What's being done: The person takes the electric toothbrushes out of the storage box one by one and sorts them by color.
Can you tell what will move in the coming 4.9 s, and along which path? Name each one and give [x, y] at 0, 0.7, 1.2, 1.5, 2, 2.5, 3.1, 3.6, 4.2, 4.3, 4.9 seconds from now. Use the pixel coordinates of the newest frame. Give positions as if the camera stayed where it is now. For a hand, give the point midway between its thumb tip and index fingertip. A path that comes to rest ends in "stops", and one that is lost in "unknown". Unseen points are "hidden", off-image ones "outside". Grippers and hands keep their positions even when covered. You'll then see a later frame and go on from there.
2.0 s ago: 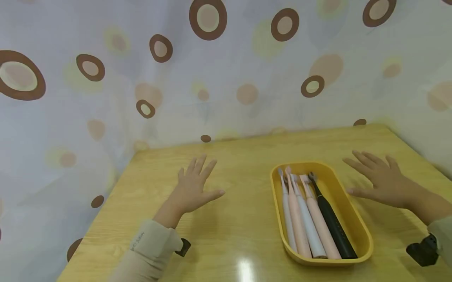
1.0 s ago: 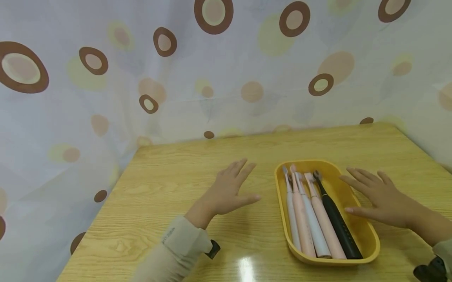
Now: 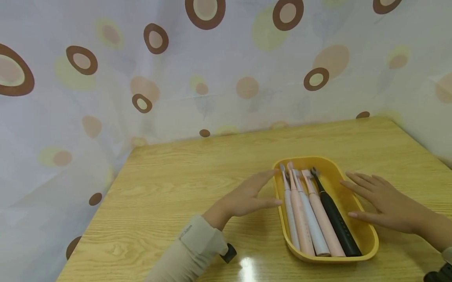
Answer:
left hand: [283, 182] [289, 182] [294, 178] [296, 177] [295, 172] [296, 166] [306, 169] [306, 169] [297, 166] [299, 167] [305, 185]

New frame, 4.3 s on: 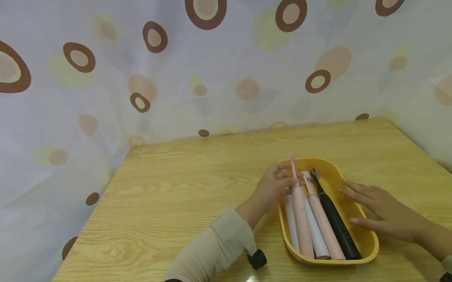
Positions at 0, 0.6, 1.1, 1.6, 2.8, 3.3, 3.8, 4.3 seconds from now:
pink electric toothbrush: [299, 204] [300, 206] [301, 203] [302, 202] [266, 174] [250, 163] [241, 154] [236, 145]
left hand: [298, 171] [305, 190] [306, 191] [304, 190] [268, 160] [253, 154] [245, 147] [242, 141]

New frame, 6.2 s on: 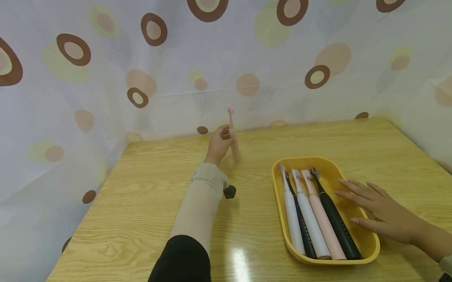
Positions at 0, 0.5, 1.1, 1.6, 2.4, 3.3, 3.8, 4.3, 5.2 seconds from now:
left hand: [239, 132] [236, 132] [232, 133] [232, 141] [262, 158] [290, 175] [297, 174] [304, 174] [314, 176]

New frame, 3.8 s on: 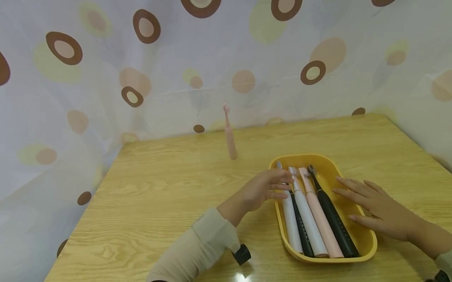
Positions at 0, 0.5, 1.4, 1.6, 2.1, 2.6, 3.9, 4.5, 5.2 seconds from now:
white electric toothbrush: [304, 210] [304, 210] [304, 210] [304, 210] [304, 210] [307, 206] [314, 198] [316, 199] [311, 191]
left hand: [292, 172] [299, 172] [309, 173] [309, 172] [315, 175] [313, 176] [308, 176] [316, 188] [312, 178]

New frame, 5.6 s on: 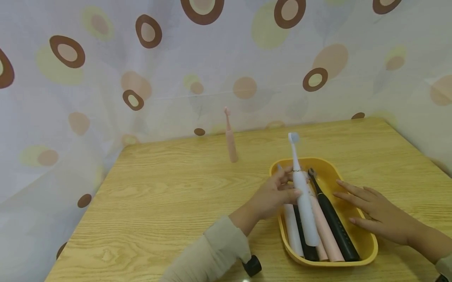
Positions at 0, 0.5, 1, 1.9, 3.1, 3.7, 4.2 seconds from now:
white electric toothbrush: [302, 189] [291, 175] [274, 167] [232, 154] [202, 143] [194, 143] [189, 144]
left hand: [301, 176] [291, 166] [274, 159] [236, 149] [207, 138] [200, 140] [195, 142]

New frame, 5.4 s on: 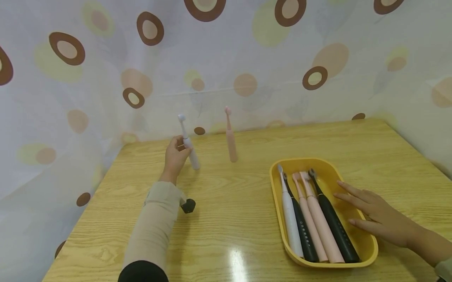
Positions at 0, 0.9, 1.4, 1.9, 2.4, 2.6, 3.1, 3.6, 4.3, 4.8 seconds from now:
left hand: [196, 143] [192, 143] [189, 146] [200, 150] [228, 156] [239, 158] [263, 166] [287, 180] [309, 191] [315, 194]

